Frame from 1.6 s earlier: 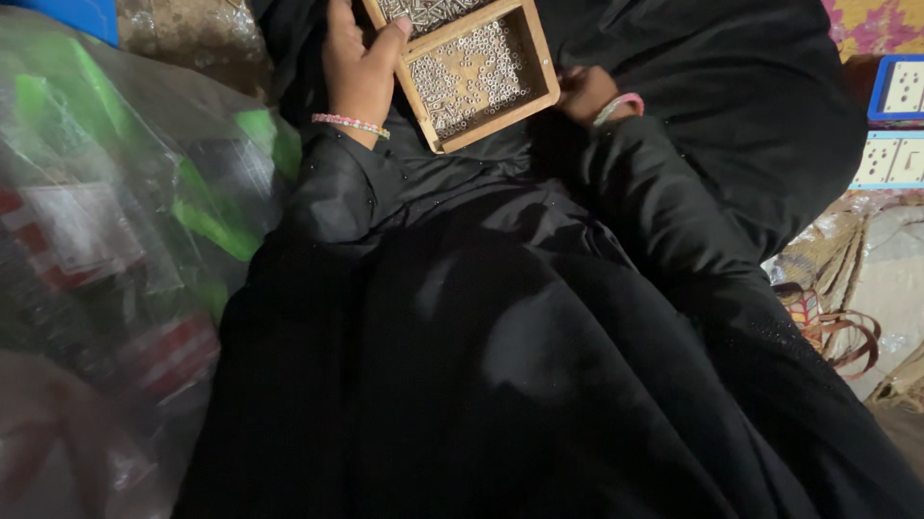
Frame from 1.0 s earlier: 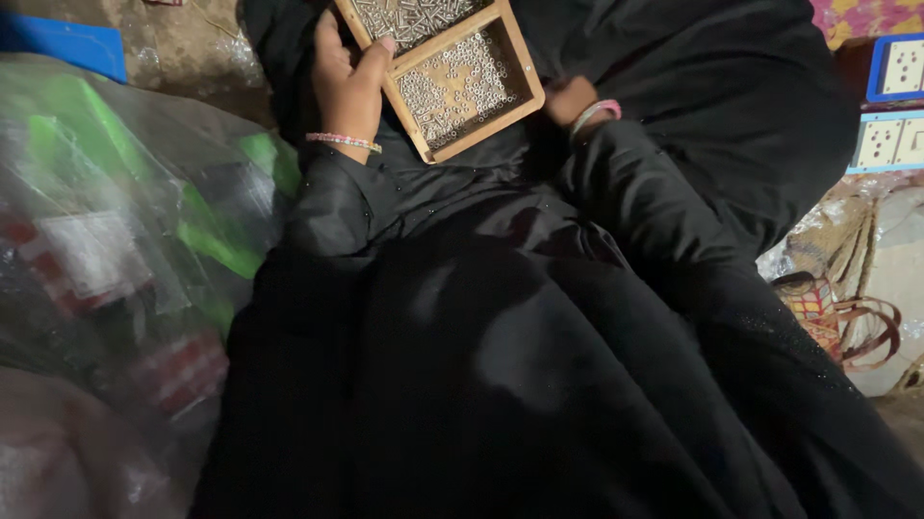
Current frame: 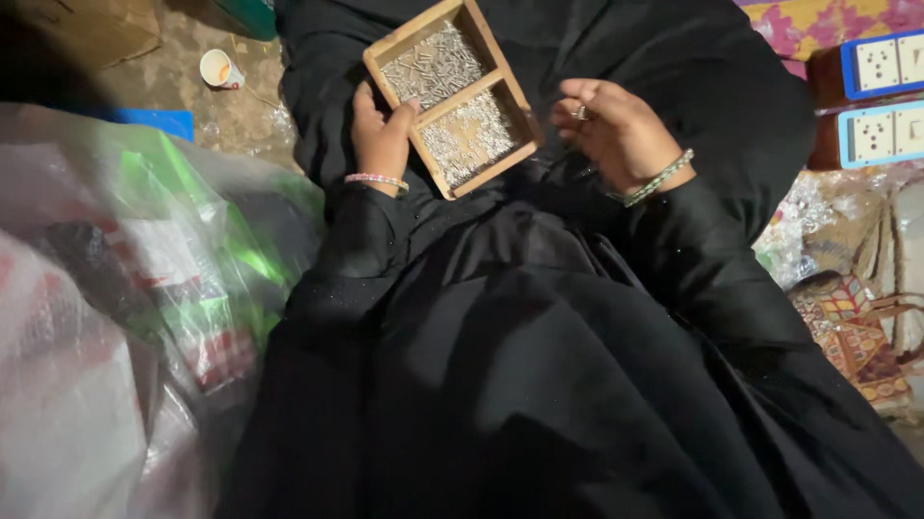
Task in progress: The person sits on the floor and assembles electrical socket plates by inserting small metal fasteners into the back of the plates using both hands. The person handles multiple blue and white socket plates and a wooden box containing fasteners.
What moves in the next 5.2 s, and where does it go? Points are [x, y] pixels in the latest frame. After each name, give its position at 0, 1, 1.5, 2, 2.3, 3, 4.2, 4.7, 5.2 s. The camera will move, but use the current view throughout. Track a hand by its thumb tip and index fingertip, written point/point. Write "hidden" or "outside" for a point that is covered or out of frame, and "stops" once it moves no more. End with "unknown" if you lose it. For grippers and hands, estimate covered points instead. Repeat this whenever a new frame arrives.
wooden two-compartment box of screws: [452, 98] [504, 120] [519, 77] [552, 62] [546, 66] [593, 68] [510, 44] [472, 5] [510, 29]
left hand: [413, 100]/[382, 69] [468, 107]/[447, 79] [466, 53]/[462, 48] [357, 57]/[339, 47] outside [428, 64]/[405, 64] [477, 12]/[473, 38] [432, 12]/[431, 20] [424, 4]/[444, 12]
right hand: [590, 89]/[566, 86] [597, 106]/[613, 70] [566, 112]/[569, 77] [587, 108]/[592, 70] [581, 112]/[587, 73] [620, 127]/[632, 87] [546, 88]/[564, 57] [566, 92]/[600, 51] [563, 61]/[564, 28]

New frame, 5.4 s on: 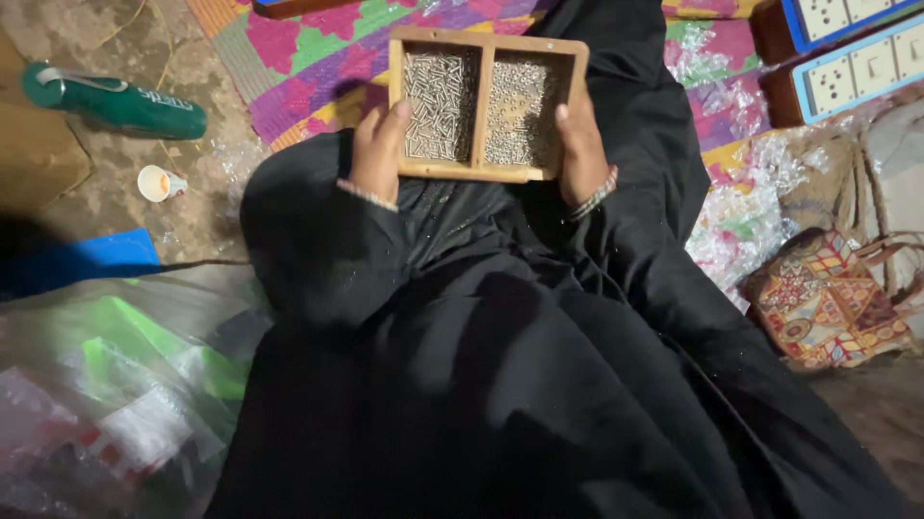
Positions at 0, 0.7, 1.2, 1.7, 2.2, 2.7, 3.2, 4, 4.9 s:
wooden two-compartment box of screws: [485, 105] [484, 111] [507, 95] [491, 99] [436, 63] [438, 73] [432, 81] [440, 74] [440, 113]
light blue socket board with wooden base: [866, 72] [866, 72] [866, 72] [866, 72] [866, 72] [824, 112] [833, 109] [829, 151] [736, 213]
left hand: [402, 110]/[413, 105] [406, 103]/[418, 105] [425, 116]/[430, 109] [422, 111]/[423, 110] [387, 68]/[377, 91] [403, 72]/[380, 94] [390, 86]/[384, 93] [401, 73]/[388, 86] [412, 135]/[388, 125]
right hand: [563, 113]/[563, 68] [576, 101]/[570, 62] [591, 93]/[562, 78] [575, 110]/[570, 66] [581, 97]/[613, 47] [786, 105]/[875, 116] [792, 97]/[878, 110] [795, 182]/[843, 170] [675, 243]/[760, 221]

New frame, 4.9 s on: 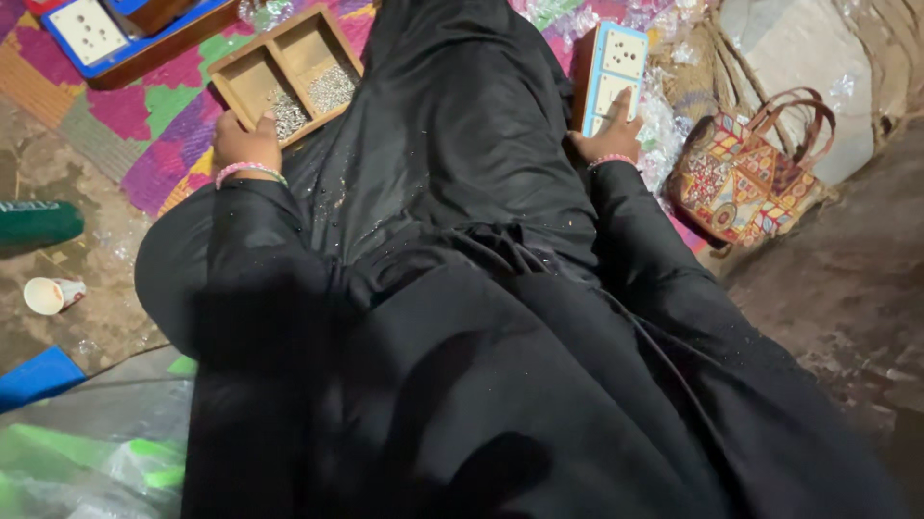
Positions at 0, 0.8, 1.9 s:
wooden two-compartment box of screws: [286, 79] [259, 111] [259, 111]
light blue socket board with wooden base: [612, 87] [408, 157] [381, 162]
left hand: [269, 114]/[241, 113] [384, 165]/[376, 121] [383, 146]/[338, 106]
right hand: [572, 137]/[637, 87] [462, 211]/[480, 103] [441, 207]/[449, 121]

